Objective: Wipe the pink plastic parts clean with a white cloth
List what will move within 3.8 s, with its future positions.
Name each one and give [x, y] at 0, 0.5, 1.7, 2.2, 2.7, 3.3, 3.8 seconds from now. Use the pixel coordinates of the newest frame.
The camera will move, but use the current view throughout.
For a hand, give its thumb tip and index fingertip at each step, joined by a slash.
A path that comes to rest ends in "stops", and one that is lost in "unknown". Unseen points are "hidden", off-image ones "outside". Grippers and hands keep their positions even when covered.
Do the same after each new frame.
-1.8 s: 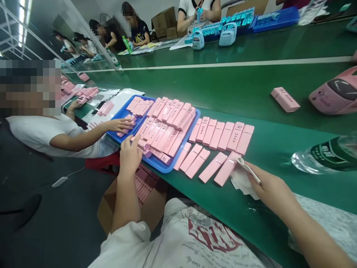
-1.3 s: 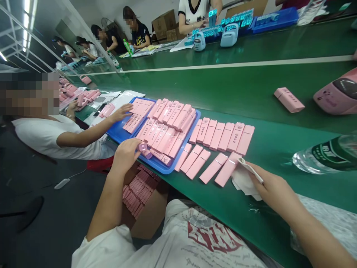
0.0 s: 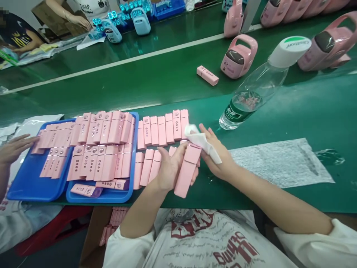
white cloth: [202, 143] [209, 140] [215, 143] [219, 144] [202, 161] [213, 140] [203, 142]
pink plastic part: [187, 170] [188, 166] [209, 146] [211, 147] [192, 181] [188, 149] [192, 155]
left hand: [157, 143]/[198, 144] [193, 155]/[193, 144] [166, 143]/[176, 134] [172, 141]/[184, 135] [194, 150]/[210, 177] [189, 147]/[192, 145] [178, 148]/[199, 143]
right hand: [199, 155]/[189, 138] [211, 137]/[201, 138] [205, 140]/[206, 140] [209, 147]/[210, 145] [189, 178]/[193, 176] [219, 128]/[211, 131] [205, 152]/[200, 130]

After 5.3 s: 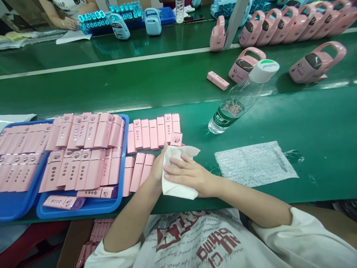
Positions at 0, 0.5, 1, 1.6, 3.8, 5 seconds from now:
white cloth: [180, 173] [201, 154] [199, 156] [208, 138] [189, 157] [213, 141]
pink plastic part: [176, 144] [187, 162] [184, 156] stops
pink plastic part: hidden hidden hidden [165, 131] hidden [205, 153]
left hand: [171, 140]/[182, 151] [194, 164]/[189, 144] [110, 143]/[98, 135] [166, 145]/[161, 131] unknown
right hand: [181, 185]/[165, 175] [195, 148]/[197, 154] [197, 149]/[193, 146] [220, 136]/[208, 136] [191, 172]/[180, 157] [205, 138]/[201, 133]

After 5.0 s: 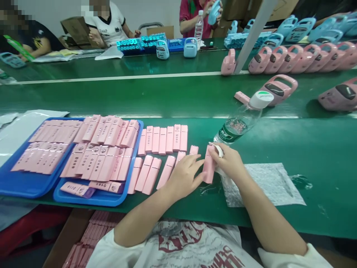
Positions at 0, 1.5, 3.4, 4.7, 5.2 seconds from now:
white cloth: [219, 153] hidden [244, 154] [227, 153] [221, 154]
pink plastic part: [209, 164] [202, 160] stops
pink plastic part: hidden [152, 137] hidden [196, 154] [192, 159]
left hand: [207, 174]/[206, 163] [156, 146]/[150, 138] [204, 192]/[205, 196] [197, 165]/[196, 154] [192, 162]/[198, 159]

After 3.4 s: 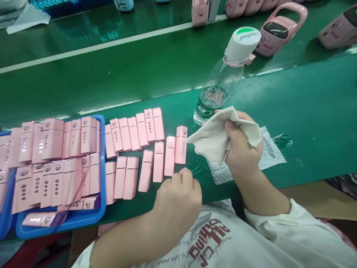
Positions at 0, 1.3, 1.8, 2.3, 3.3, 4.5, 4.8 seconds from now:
white cloth: [222, 136] [205, 136] [198, 139] [175, 163] [193, 150] [193, 156] [194, 147]
pink plastic part: [181, 144] [181, 144] [181, 144] [181, 144] [181, 144] [175, 150] [177, 139]
pink plastic part: hidden [168, 148] [164, 155] [166, 159] [169, 161] [187, 124] [181, 123]
left hand: [186, 185]/[188, 188] [166, 165]/[169, 146] [161, 162]/[170, 153] [138, 148]/[179, 147] [161, 147]/[178, 158] [181, 161]/[177, 140] [183, 161]/[185, 144]
right hand: [227, 123]/[216, 118] [202, 123]/[200, 119] [192, 132]/[192, 127] [170, 174]/[165, 162] [180, 152]/[174, 139] [186, 137]/[183, 130] [184, 133]/[185, 119]

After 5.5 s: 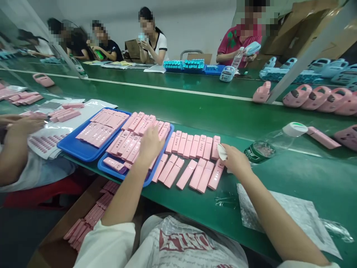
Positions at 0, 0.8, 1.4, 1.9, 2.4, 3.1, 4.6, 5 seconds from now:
white cloth: [223, 153] [232, 168] [240, 165] [217, 176] [232, 172] [242, 167] [241, 169] [240, 171]
pink plastic part: hidden [201, 136] [218, 168] [223, 153] [219, 165] [218, 164] [217, 166] [219, 170]
left hand: [164, 137]/[160, 126] [203, 141]/[198, 136] [217, 155]/[226, 159] [206, 145]/[225, 161] [217, 157]/[225, 165] [218, 155]/[227, 164] [227, 178]/[229, 163] [228, 183]/[231, 169]
right hand: [224, 156]/[220, 146] [236, 164]/[229, 154] [238, 175]/[233, 159] [219, 185]/[212, 172] [225, 178]/[221, 162] [248, 163]/[240, 157] [229, 169]/[225, 155] [226, 170]/[223, 160]

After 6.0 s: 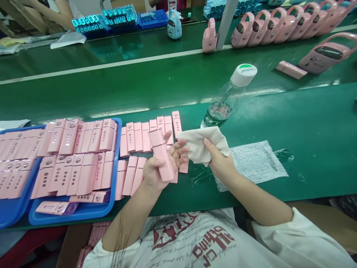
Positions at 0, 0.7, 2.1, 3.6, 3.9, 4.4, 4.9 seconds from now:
white cloth: [203, 144] [184, 161] [196, 142] [189, 151] [211, 152] [205, 155] [209, 161]
pink plastic part: [162, 155] [172, 155] [175, 153] [181, 167] [192, 159] [182, 148] [195, 146]
left hand: [167, 160]/[172, 133] [169, 153]/[174, 142] [168, 143]/[181, 142] [177, 148]/[190, 153] [190, 159]/[193, 148] [184, 157]/[180, 139] [141, 172]/[144, 159]
right hand: [203, 141]/[193, 138] [179, 163]/[172, 159] [195, 147]/[189, 137] [183, 168]/[172, 151] [209, 148]/[196, 151] [196, 142]/[192, 141] [194, 155]/[199, 147]

